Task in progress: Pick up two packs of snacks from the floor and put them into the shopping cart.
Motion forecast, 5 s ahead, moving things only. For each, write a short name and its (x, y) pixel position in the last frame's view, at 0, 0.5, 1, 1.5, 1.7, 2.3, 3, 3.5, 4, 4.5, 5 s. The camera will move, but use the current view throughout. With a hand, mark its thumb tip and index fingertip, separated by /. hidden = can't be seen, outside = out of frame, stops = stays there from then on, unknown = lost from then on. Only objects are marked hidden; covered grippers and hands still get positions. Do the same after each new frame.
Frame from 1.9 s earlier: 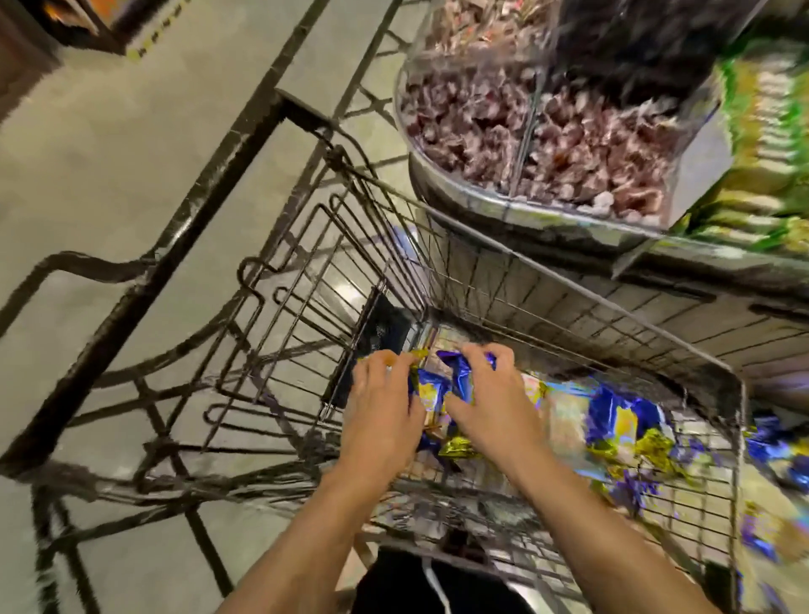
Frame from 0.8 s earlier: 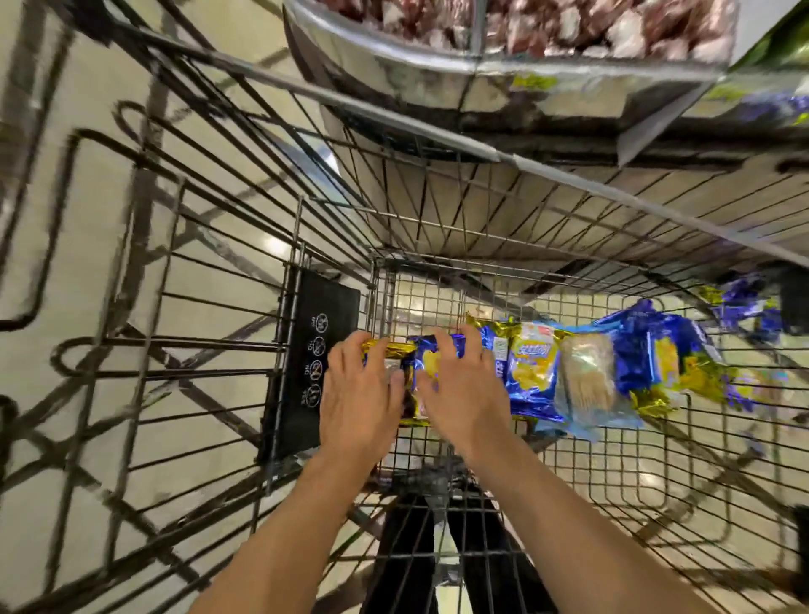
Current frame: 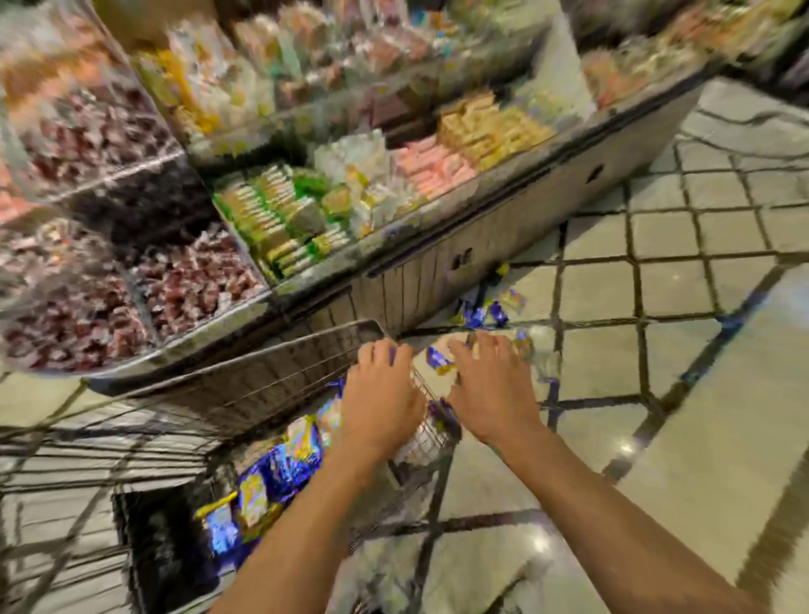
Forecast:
blue and gold snack pack: hidden (512, 355) (512, 355) (512, 355) (512, 355) (512, 355) (512, 355) (507, 360) (533, 320) (588, 240) (638, 237)
light blue wrapped bread pack: hidden (527, 344) (527, 344) (527, 344) (527, 344) (527, 344) (524, 343) (523, 345) (556, 301) (620, 209) (659, 207)
left hand: (416, 395)/(405, 359) (664, 377)/(651, 329) (662, 298)/(641, 271) (638, 254)/(620, 233) (624, 256)/(606, 240) (558, 305)/(545, 293) (520, 354)/(509, 343) (517, 360)/(507, 348) (542, 319)/(529, 303) (601, 236)/(577, 220) (651, 230)/(623, 212)
right hand: (452, 388)/(453, 343) (713, 382)/(713, 338) (713, 313)/(708, 285) (688, 247)/(675, 226) (659, 247)/(643, 231) (570, 297)/(562, 284) (520, 344)/(516, 329) (521, 350)/(511, 336) (556, 306)/(542, 287) (617, 219)/(597, 194) (651, 214)/(626, 189)

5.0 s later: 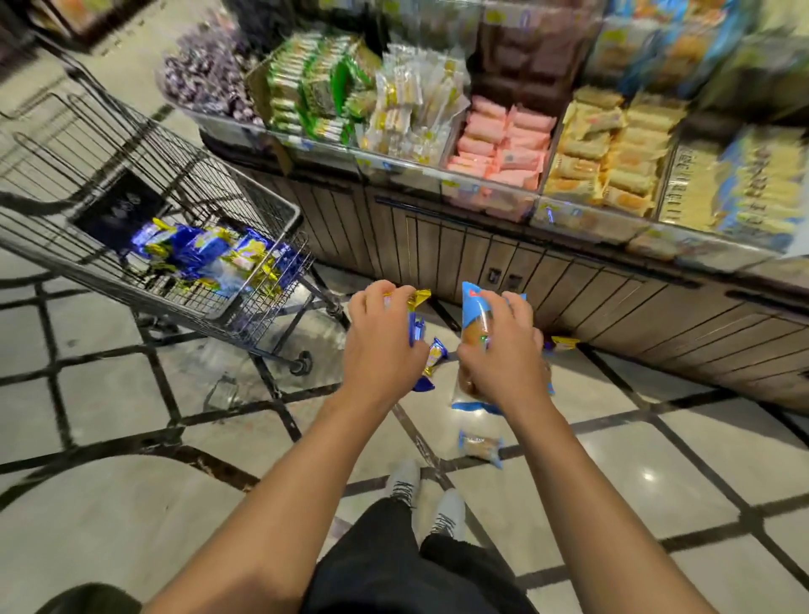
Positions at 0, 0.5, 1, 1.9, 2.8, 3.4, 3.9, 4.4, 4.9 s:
blue and gold snack pack: (408, 337) (286, 343) (109, 356) outside (113, 210) (177, 257) (187, 263) (203, 242) (203, 242)
light blue wrapped bread pack: (480, 346) (329, 334) (89, 321) outside (54, 170) (169, 226) (175, 232) stops
left hand: (413, 341)/(408, 291) (279, 346)/(251, 298) (40, 354)/outside outside (34, 161)/(33, 137) (143, 215)/(147, 197) (157, 219)/(163, 205) (93, 181)/(109, 157) (56, 183)/(83, 150)
right hand: (467, 343)/(481, 291) (315, 335)/(314, 279) (78, 327)/(69, 270) outside (44, 169)/(58, 140) (156, 218)/(178, 203) (160, 225)/(184, 209) (114, 181)/(137, 163) (82, 197)/(114, 184)

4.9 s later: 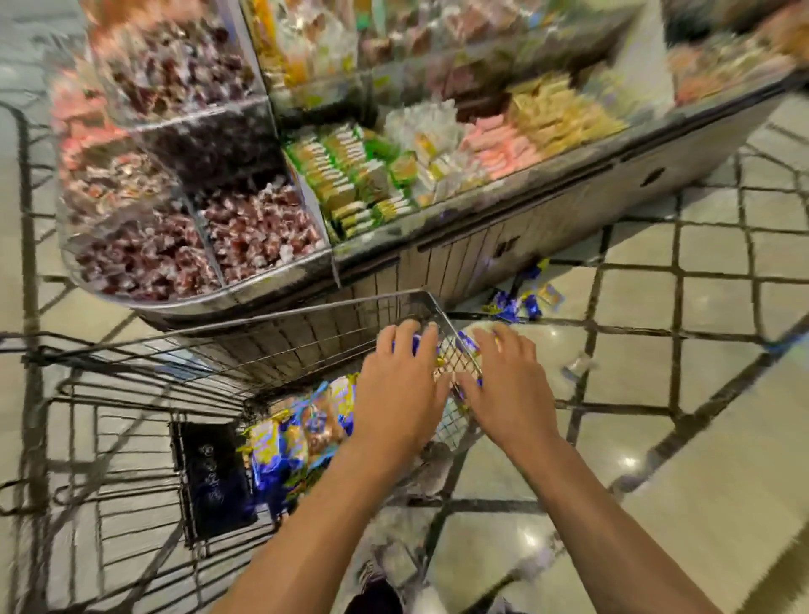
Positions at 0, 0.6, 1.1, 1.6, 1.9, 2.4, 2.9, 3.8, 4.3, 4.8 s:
left hand: (448, 375)/(429, 325) (741, 395)/(728, 338) (786, 315)/(771, 278) outside outside (788, 199)/(763, 182) (735, 168)/(712, 156) (590, 248)/(573, 240) (543, 297)/(529, 288) (537, 300)/(528, 289)
right hand: (458, 372)/(476, 330) (806, 406)/outside outside outside outside outside (758, 155)/(743, 144) (596, 241)/(585, 235) (544, 297)/(534, 284) (542, 297)/(530, 284)

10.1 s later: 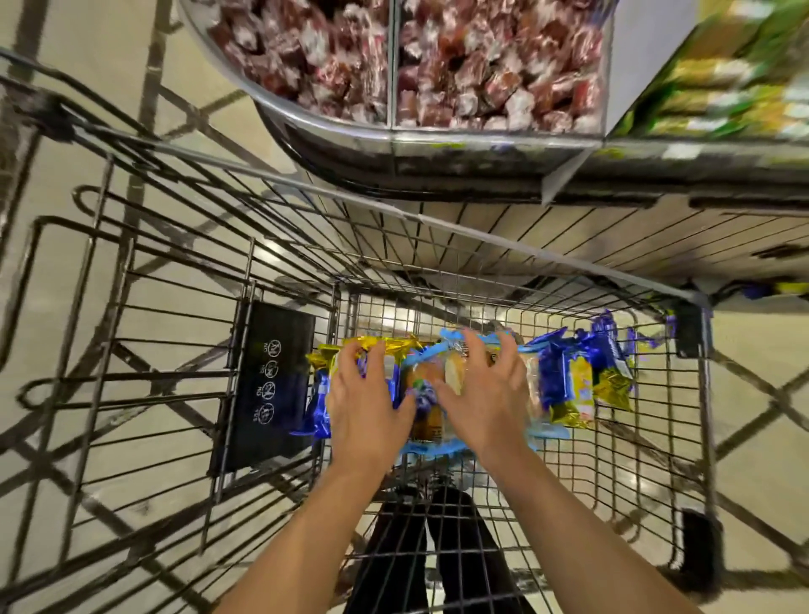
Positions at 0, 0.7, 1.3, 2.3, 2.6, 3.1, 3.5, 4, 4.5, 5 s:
blue and gold snack pack: (377, 384) (366, 397) stops
light blue wrapped bread pack: (470, 384) (465, 391) (460, 397) stops
blue and gold snack pack: (782, 289) (782, 289) (782, 289) (782, 289) (782, 289) (782, 289) (782, 289) (780, 291) (760, 288) (753, 303)
left hand: (414, 389)/(379, 340) (659, 525)/(664, 423) outside outside outside outside outside (792, 301)/(787, 286) (771, 310)/(748, 296) (712, 329)/(719, 309)
right hand: (434, 369)/(470, 328) (758, 523)/(800, 452) outside outside outside outside outside (777, 302)/(802, 281) (753, 297)/(779, 282) (758, 306)/(772, 285)

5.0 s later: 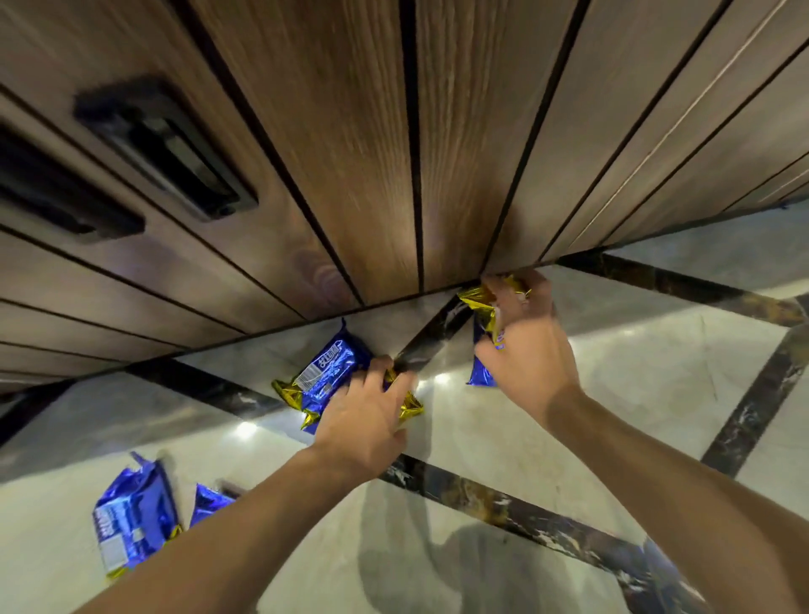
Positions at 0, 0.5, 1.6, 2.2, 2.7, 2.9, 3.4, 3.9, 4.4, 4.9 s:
blue and gold snack pack: (493, 327) (461, 380) hidden hidden hidden hidden hidden hidden hidden hidden
left hand: (402, 425)/(411, 365) (396, 408)/(398, 366) unknown
right hand: (484, 338)/(487, 276) (458, 383)/(453, 344) unknown

